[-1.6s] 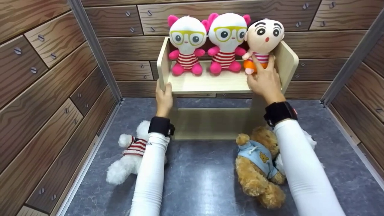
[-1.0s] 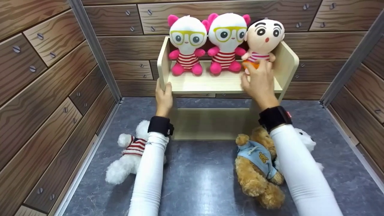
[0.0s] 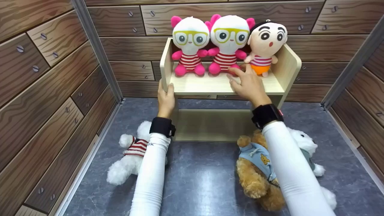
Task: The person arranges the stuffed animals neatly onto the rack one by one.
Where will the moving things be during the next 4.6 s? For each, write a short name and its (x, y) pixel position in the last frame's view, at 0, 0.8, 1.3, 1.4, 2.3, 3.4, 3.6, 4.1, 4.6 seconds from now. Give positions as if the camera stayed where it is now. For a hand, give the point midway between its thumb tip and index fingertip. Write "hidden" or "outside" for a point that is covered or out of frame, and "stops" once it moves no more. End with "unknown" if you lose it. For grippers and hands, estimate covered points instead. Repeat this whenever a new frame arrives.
right hand: (234, 79) (252, 68) (252, 69) (251, 70) (255, 73) (257, 87) (259, 88) (272, 90) (280, 86)

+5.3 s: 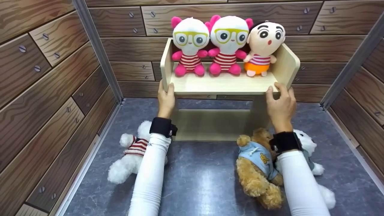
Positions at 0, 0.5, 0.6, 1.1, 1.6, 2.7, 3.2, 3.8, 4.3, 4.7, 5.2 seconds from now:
white teddy bear in red striped sweater: (139, 149) (139, 149) (139, 149) (142, 151) (142, 150) (153, 160) (187, 154) (200, 131) (199, 123) stops
left hand: (176, 84) (176, 110) (170, 121) (152, 149) (153, 147) (164, 152) (192, 147) (203, 127) (198, 121) (197, 120) (197, 117)

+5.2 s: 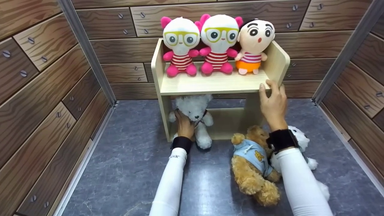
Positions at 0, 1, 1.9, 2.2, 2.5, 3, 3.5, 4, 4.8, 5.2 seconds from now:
left hand: (192, 117) (195, 117) (194, 115) (195, 114) (198, 115) (200, 122) (207, 128) stops

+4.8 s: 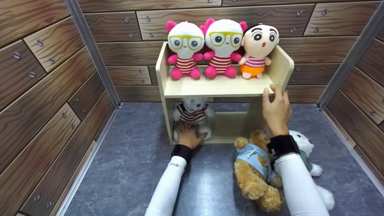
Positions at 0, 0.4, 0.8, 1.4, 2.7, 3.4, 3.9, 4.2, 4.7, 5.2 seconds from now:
brown teddy bear in blue hoodie: (256, 165) (256, 165) (256, 165) (256, 165) (256, 165) (254, 165) (255, 165) (252, 164) (249, 165) (240, 148)
left hand: (208, 131) (207, 132) (208, 132) (209, 119) (175, 100) stops
right hand: (272, 91) (271, 91) (271, 91) (271, 91) (272, 92) (252, 146) (258, 153) (258, 153) (255, 157) (249, 143)

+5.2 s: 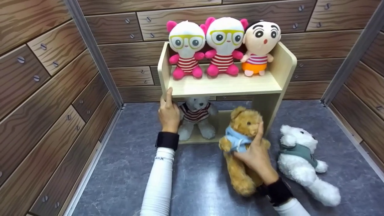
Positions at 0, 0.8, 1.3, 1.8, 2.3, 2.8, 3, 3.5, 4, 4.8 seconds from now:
brown teddy bear in blue hoodie: (244, 146) (239, 130) (236, 130) (238, 125) (235, 124) (234, 119) stops
right hand: (252, 140) (241, 133) (242, 135) (243, 127) (243, 126) (238, 122) (239, 122) (241, 122) (241, 119) (243, 116)

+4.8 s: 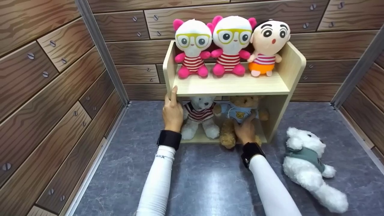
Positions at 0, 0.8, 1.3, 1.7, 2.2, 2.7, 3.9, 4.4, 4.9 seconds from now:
right hand: (248, 117) (244, 117) (229, 134) (230, 130) (231, 128) (233, 119) (227, 121) (234, 118) (236, 120)

